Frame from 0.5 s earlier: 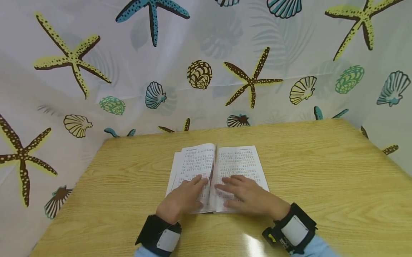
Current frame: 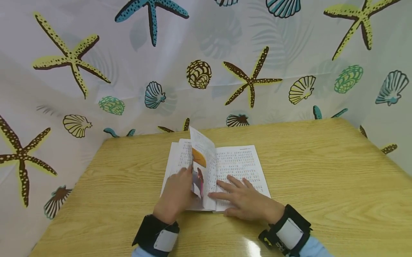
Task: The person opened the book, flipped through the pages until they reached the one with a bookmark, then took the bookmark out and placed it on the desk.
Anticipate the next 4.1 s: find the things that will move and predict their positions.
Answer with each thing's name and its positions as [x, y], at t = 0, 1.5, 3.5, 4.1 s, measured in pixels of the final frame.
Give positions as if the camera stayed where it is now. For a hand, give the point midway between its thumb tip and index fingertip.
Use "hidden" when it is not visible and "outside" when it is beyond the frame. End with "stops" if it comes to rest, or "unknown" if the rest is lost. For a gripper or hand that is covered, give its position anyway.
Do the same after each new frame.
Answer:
left hand: [202, 174] [211, 191] [203, 170] [211, 185]
right hand: [217, 200] [252, 175] [217, 199] [217, 199]

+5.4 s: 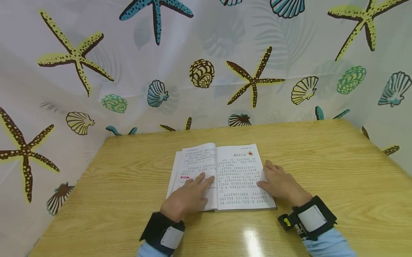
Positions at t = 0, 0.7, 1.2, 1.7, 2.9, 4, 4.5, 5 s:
left hand: [211, 186] [210, 186] [207, 178] [213, 182] unknown

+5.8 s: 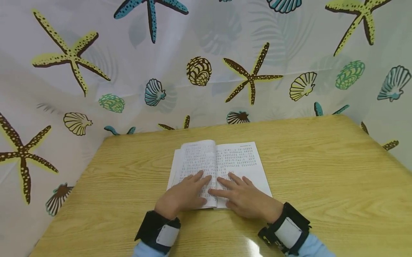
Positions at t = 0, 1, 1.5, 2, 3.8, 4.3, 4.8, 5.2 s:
right hand: [218, 193] [246, 174] [254, 171] [258, 170] [221, 198] [221, 197] [231, 183] [248, 175]

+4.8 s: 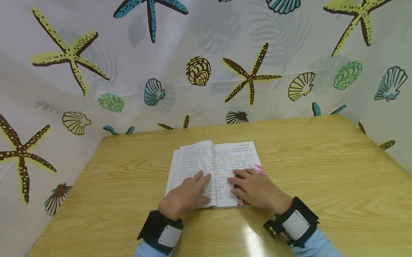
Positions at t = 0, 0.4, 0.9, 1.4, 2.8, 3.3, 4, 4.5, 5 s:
right hand: [231, 182] [247, 175] [249, 173] [254, 169] [221, 187] [219, 190] [218, 190] [238, 179] [250, 173]

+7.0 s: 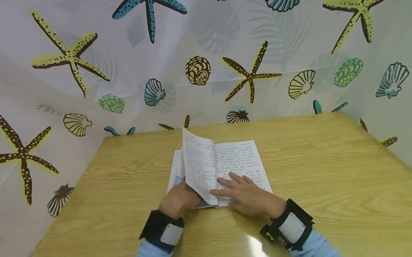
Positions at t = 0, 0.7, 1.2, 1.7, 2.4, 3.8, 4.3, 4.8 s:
right hand: [220, 193] [220, 193] [220, 194] [229, 182] [253, 170] [221, 183] [217, 196] [218, 195]

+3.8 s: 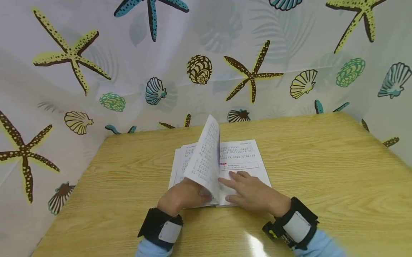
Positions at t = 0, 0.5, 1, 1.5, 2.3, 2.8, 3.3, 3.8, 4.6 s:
left hand: [214, 182] [212, 181] [202, 150] [215, 176] [214, 180] [214, 180] unknown
right hand: [222, 182] [218, 196] [219, 195] [219, 194] [245, 176] [253, 172] [258, 170] [257, 168] [256, 160]

